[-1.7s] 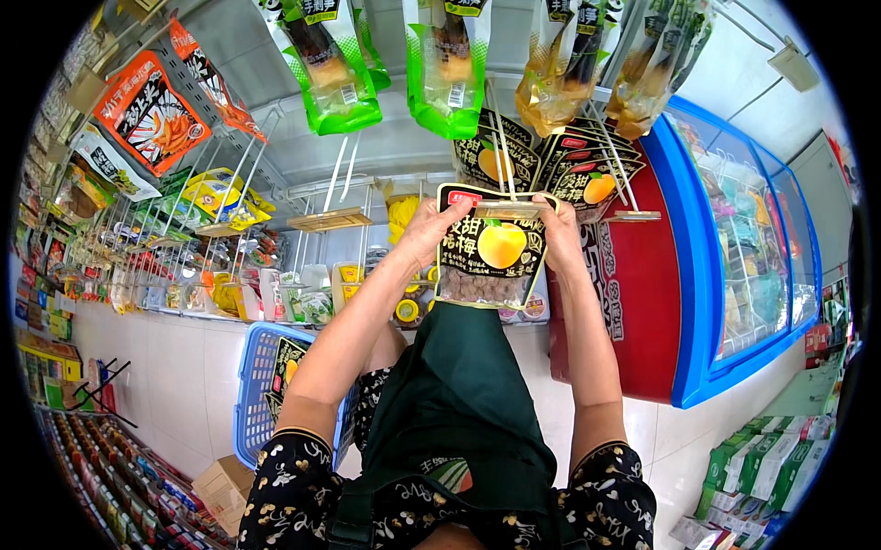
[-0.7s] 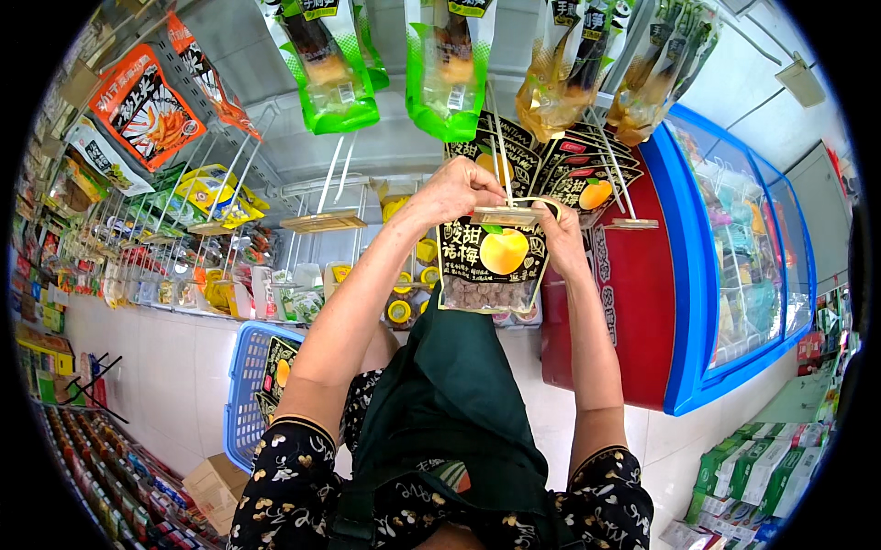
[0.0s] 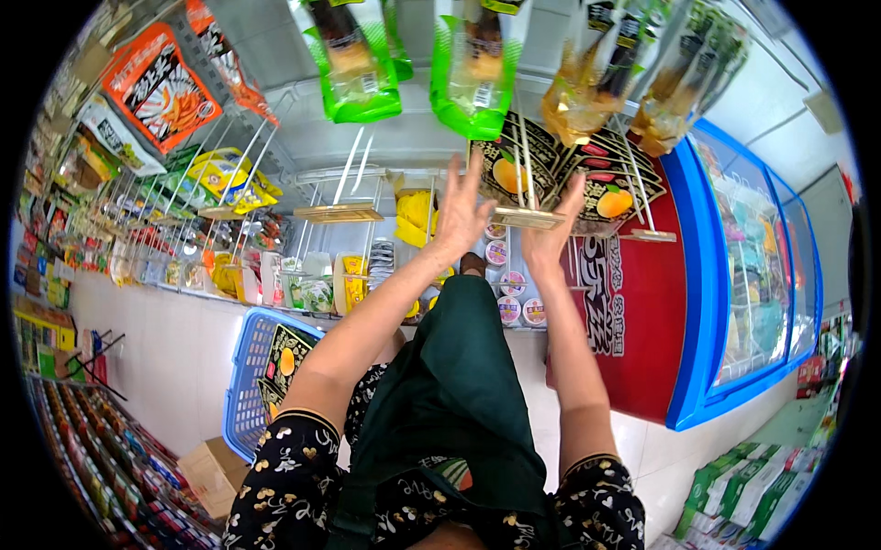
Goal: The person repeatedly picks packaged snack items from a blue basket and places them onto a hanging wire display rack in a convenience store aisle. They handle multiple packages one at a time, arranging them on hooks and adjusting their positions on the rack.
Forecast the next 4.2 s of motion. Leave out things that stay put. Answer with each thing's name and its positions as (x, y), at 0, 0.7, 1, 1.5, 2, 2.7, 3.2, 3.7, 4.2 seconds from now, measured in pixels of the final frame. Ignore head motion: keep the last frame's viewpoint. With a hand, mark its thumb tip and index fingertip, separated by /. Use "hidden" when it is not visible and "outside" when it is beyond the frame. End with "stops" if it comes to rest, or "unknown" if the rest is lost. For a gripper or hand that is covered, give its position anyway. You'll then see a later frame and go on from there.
black dried plum packet: hidden (270, 426) (297, 419) (270, 398) (408, 336) (500, 264) (506, 265) stops
left hand: (489, 204)/(479, 151) (373, 339)/(357, 316) (281, 414)/(278, 422) (255, 374)/(266, 368) (388, 299)/(395, 293) (473, 216)/(484, 223) (485, 210)/(488, 226) (491, 215)/(496, 211) (514, 207)/(513, 208)
right hand: (535, 196)/(574, 176) (410, 282)/(409, 257) (312, 410)/(302, 394) (309, 406)/(311, 407) (470, 277)/(456, 279) (552, 221)/(539, 232) stops

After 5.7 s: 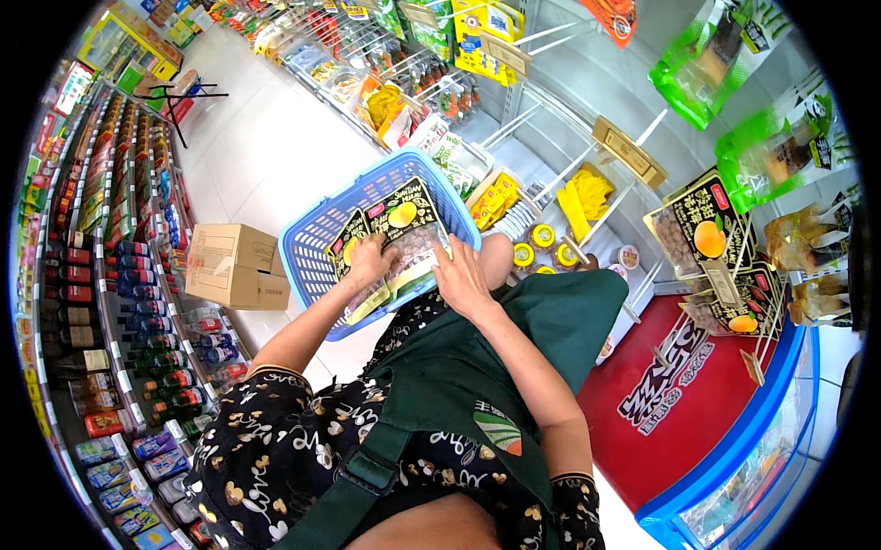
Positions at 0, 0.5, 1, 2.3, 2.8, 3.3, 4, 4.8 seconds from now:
black dried plum packet: (409, 234) (407, 219) (555, 300) (662, 288) (695, 236) stops
black dried plum packet: (350, 261) (350, 261) (350, 261) (350, 261) (350, 261) (350, 261) (409, 243) (614, 304)
left hand: (395, 252)/(382, 235) (385, 214)/(378, 213) (559, 262)/(562, 258) (690, 232)/(683, 247) (707, 202)/(690, 201) (481, 244)/(476, 217) (401, 246)/(395, 240) (609, 242)/(605, 249)
right hand: (438, 265)/(442, 240) (423, 252)/(421, 228) (634, 281)/(622, 273) (725, 280)/(711, 279) (736, 244)/(744, 254) (546, 253)/(558, 233) (428, 252)/(431, 243) (642, 309)/(631, 293)

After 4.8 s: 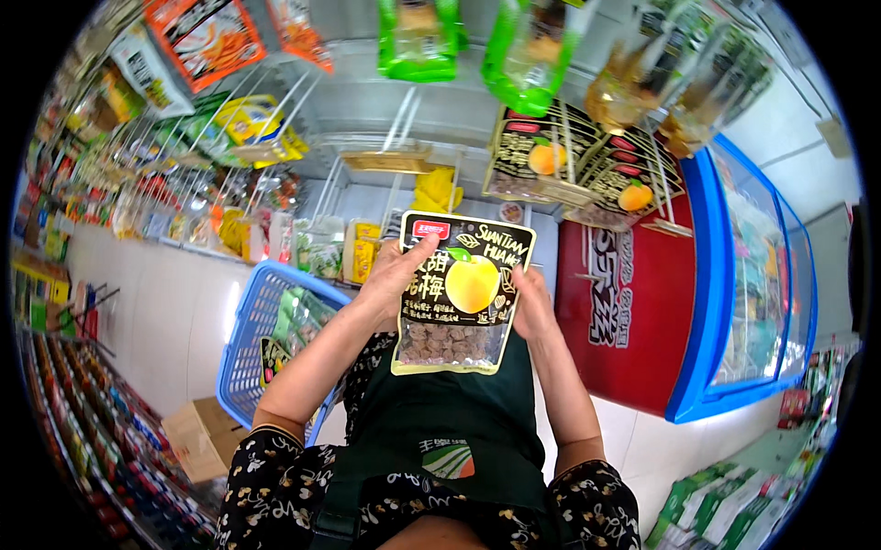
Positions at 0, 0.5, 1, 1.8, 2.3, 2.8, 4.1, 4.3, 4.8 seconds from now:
black dried plum packet: (461, 294) (533, 245) (532, 237) (535, 224) (534, 158) (538, 164) stops
black dried plum packet: (275, 362) (275, 362) (275, 362) (275, 362) (275, 362) (275, 362) (386, 306) (460, 286) (539, 237)
left hand: (435, 239)/(441, 244) (515, 200)/(519, 204) (518, 189)/(521, 197) (522, 172)/(525, 183) (521, 130)/(510, 134) (317, 317)/(295, 305) (354, 258)/(361, 265) (431, 224)/(436, 235) (507, 189)/(518, 202)
right hand: (514, 267)/(497, 261) (584, 217)/(568, 218) (582, 206)/(570, 206) (582, 189)/(570, 194) (572, 146)/(580, 159) (370, 305)/(362, 281) (438, 266)/(421, 265) (514, 242)/(497, 245) (585, 213)/(569, 215)

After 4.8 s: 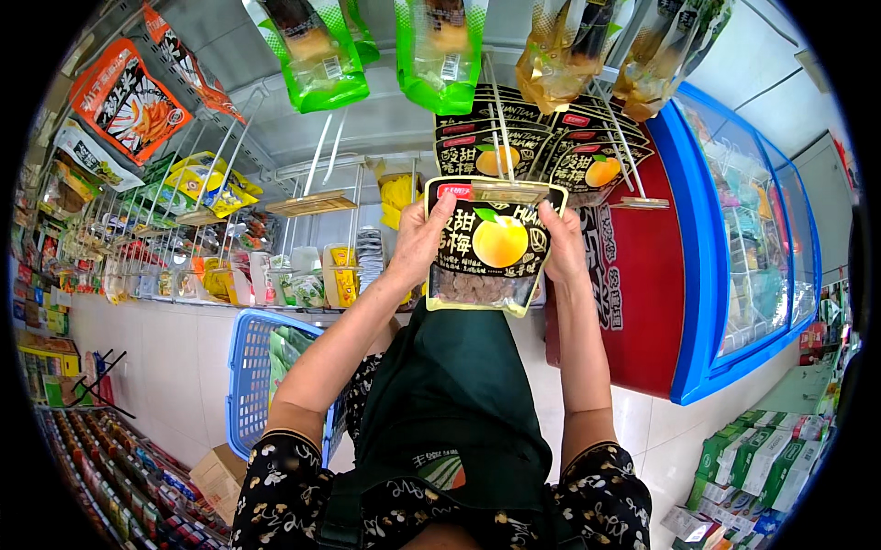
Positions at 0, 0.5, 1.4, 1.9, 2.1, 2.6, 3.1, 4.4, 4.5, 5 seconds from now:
black dried plum packet: (490, 245) (495, 241) (495, 237) (491, 166) (494, 167) (493, 155) (487, 164) stops
light green clear plum packet: (289, 352) (289, 352) (289, 352) (289, 352) (289, 352) (289, 352) (300, 374) (355, 332) (364, 309) (351, 242)
left hand: (451, 197)/(467, 207) (458, 189)/(467, 210) (455, 183)/(467, 199) (451, 143)/(453, 147) (469, 163)/(452, 157) (473, 149)/(446, 134) (298, 356)/(274, 348) (304, 299)/(315, 294) (309, 262)/(321, 260) (301, 201)/(313, 197)
right hand: (543, 203)/(527, 209) (541, 194)/(529, 200) (535, 184)/(527, 201) (521, 160)/(551, 142) (493, 207)/(517, 169) (483, 181)/(483, 146) (329, 359)/(312, 343) (377, 273)/(364, 276) (386, 245)/(373, 250) (378, 185)/(362, 193)

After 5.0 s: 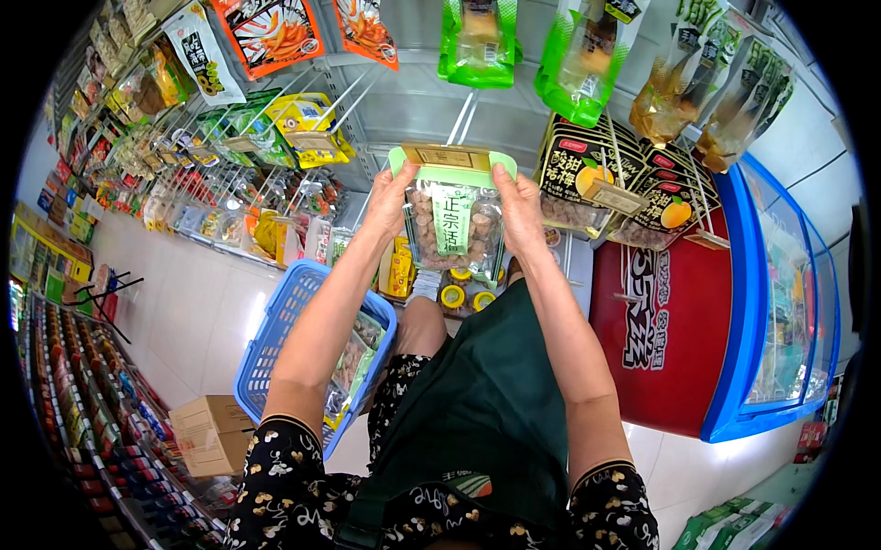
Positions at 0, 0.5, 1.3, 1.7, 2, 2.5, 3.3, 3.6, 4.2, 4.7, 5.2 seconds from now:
light green clear plum packet: (453, 214) (455, 208) (457, 209) (459, 206) (458, 208) (460, 161) (481, 132) stops
light green clear plum packet: (358, 351) (358, 351) (358, 351) (358, 351) (358, 351) (358, 351) (339, 343) (325, 334) (424, 262) (451, 200) (450, 200)
left hand: (415, 162)/(424, 164) (424, 162)/(432, 158) (443, 152)/(449, 148) (452, 152)/(457, 148) (457, 146)/(459, 147) (443, 147)/(441, 135) (330, 355)/(332, 361) (324, 349)/(330, 348) (396, 218)/(399, 222) (413, 174)/(419, 170) (417, 168)/(424, 164)
right hand: (499, 166)/(480, 171) (502, 157)/(484, 162) (497, 160)/(482, 169) (501, 159)/(484, 166) (502, 159)/(485, 167) (496, 151)/(497, 149) (352, 342)/(354, 328) (343, 346)/(346, 333) (472, 215)/(460, 212) (496, 173)/(482, 171) (497, 168)/(484, 165)

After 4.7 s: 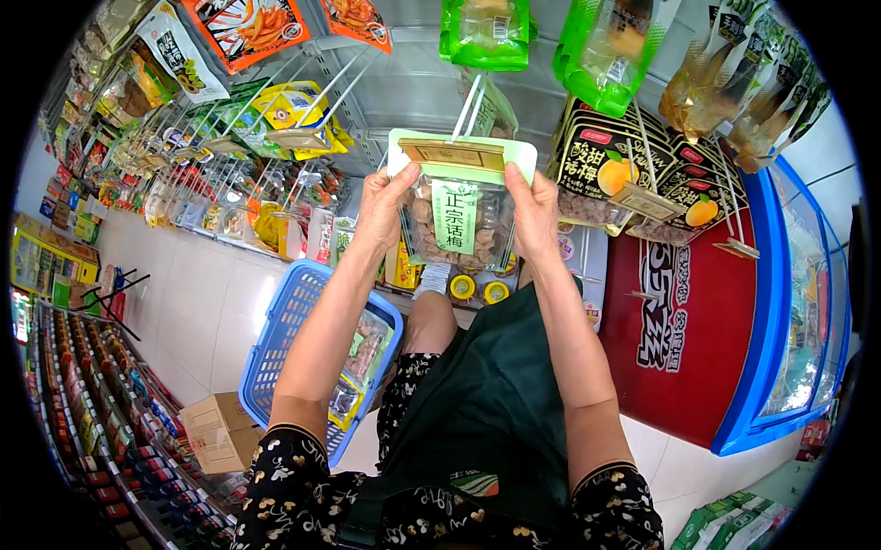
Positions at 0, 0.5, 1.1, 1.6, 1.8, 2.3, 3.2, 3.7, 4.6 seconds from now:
light green clear plum packet: (458, 203) (457, 200) (462, 191) (476, 142) (481, 120) (491, 118) stops
light green clear plum packet: (365, 349) (365, 349) (365, 349) (365, 349) (365, 349) (365, 349) (331, 323) (439, 240) (455, 212)
left hand: (414, 169)/(421, 164) (419, 162)/(427, 157) (432, 145)/(425, 138) (450, 116)/(443, 112) (460, 92)/(452, 91) (322, 291)/(317, 289) (319, 351)/(312, 328) (395, 199)/(400, 196) (417, 162)/(422, 155)
right hand: (510, 168)/(493, 166) (510, 162)/(495, 158) (510, 162)/(497, 162) (507, 154)/(540, 127) (491, 177)/(509, 137) (378, 309)/(363, 291) (378, 276)/(376, 250) (490, 196)/(470, 197) (516, 177)/(497, 180)

